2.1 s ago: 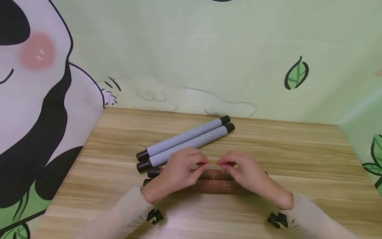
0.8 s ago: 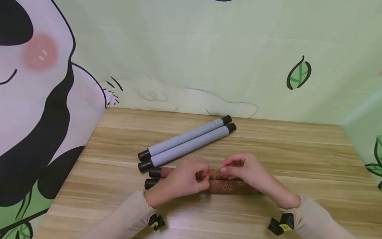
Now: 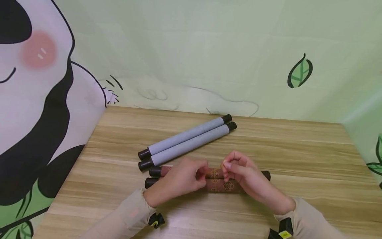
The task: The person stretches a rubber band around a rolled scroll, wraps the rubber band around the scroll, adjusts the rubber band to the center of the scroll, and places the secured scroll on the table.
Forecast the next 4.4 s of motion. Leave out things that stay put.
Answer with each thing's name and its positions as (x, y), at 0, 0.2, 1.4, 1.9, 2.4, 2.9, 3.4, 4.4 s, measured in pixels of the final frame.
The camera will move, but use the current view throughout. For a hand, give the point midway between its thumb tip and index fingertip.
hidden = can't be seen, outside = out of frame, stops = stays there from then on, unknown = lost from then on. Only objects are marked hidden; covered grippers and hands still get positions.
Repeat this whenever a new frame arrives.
thin yellow rubber band: (216, 170) (215, 171) (213, 177) (207, 169) (220, 169) (216, 173) (217, 172) (228, 166)
left hand: (201, 172) (199, 171) (205, 173) (196, 156) (212, 180) (211, 179) (199, 166) (178, 143)
right hand: (221, 162) (221, 163) (213, 170) (214, 179) (209, 167) (203, 168) (209, 170) (218, 164)

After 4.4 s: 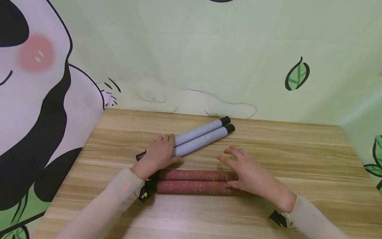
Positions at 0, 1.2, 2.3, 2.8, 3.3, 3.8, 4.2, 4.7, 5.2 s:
light blue rolled scroll: (186, 143) (186, 144) (182, 145) (182, 145) (186, 145) (192, 150) (193, 156) (192, 165) (194, 170)
thin yellow rubber band: (227, 169) (229, 168) (231, 164) (236, 155) (243, 146) (246, 145) (250, 151) (247, 171) (246, 176)
left hand: (177, 145) (176, 148) (174, 147) (173, 146) (174, 146) (177, 149) (176, 151) (177, 156) (179, 158)
right hand: (217, 166) (218, 165) (221, 162) (225, 155) (229, 146) (232, 145) (234, 147) (238, 147) (248, 158)

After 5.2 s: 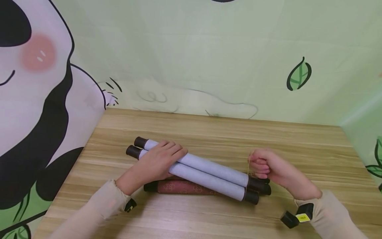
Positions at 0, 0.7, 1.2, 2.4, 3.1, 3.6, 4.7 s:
light blue rolled scroll: (195, 170) (192, 168) (191, 166) (191, 154) (197, 160) (187, 175) (182, 168)
thin yellow rubber band: (248, 176) (246, 177) (245, 173) (255, 156) (255, 162) (247, 194) (239, 190)
left hand: (180, 158) (179, 158) (177, 157) (172, 151) (175, 156) (172, 162) (168, 156)
right hand: (249, 158) (244, 164) (239, 152) (251, 147) (247, 154) (238, 178) (235, 178)

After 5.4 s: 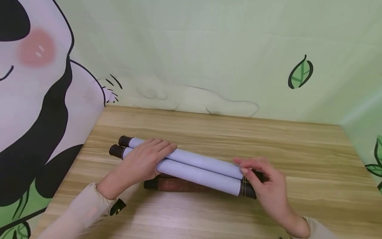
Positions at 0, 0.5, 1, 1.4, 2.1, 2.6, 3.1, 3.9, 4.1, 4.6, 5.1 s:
thin yellow rubber band: (244, 183) (236, 180) (236, 184) (236, 183) (237, 179) (242, 181) (239, 182) (237, 189) (237, 194) (236, 176) (233, 182)
right hand: (235, 164) (225, 168) (220, 173) (220, 172) (225, 170) (232, 166) (226, 166) (219, 178) (217, 180) (219, 167) (214, 173)

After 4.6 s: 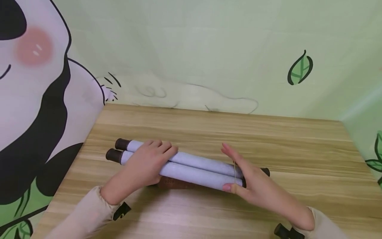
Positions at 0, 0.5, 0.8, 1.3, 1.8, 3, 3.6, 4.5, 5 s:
light blue rolled scroll: (184, 167) (186, 166) (186, 168) (187, 170) (187, 169) (190, 173) (192, 179) (192, 184) (185, 172)
thin yellow rubber band: (235, 173) (232, 179) (230, 182) (233, 185) (230, 177) (231, 179) (237, 186) (241, 202) (237, 180)
left hand: (167, 155) (169, 154) (170, 156) (173, 158) (172, 157) (173, 161) (175, 167) (175, 168) (170, 163)
right hand: (218, 164) (213, 170) (212, 170) (213, 174) (212, 173) (214, 173) (221, 175) (232, 187) (226, 176)

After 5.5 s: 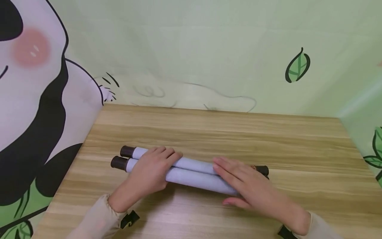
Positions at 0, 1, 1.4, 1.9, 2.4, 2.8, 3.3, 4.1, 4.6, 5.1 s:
light blue rolled scroll: (189, 173) (189, 168) (189, 172) (188, 166) (198, 169) (190, 165) (197, 166) (201, 165) (205, 164) (203, 159)
thin yellow rubber band: (236, 176) (238, 173) (235, 185) (228, 171) (225, 169) (223, 168) (219, 170) (214, 168) (210, 163) (207, 159)
left hand: (172, 162) (172, 159) (175, 161) (173, 159) (180, 159) (176, 157) (179, 157) (184, 157) (188, 157) (187, 153)
right hand: (215, 179) (225, 166) (220, 174) (223, 170) (211, 169) (219, 165) (210, 164) (205, 163) (202, 162) (218, 157)

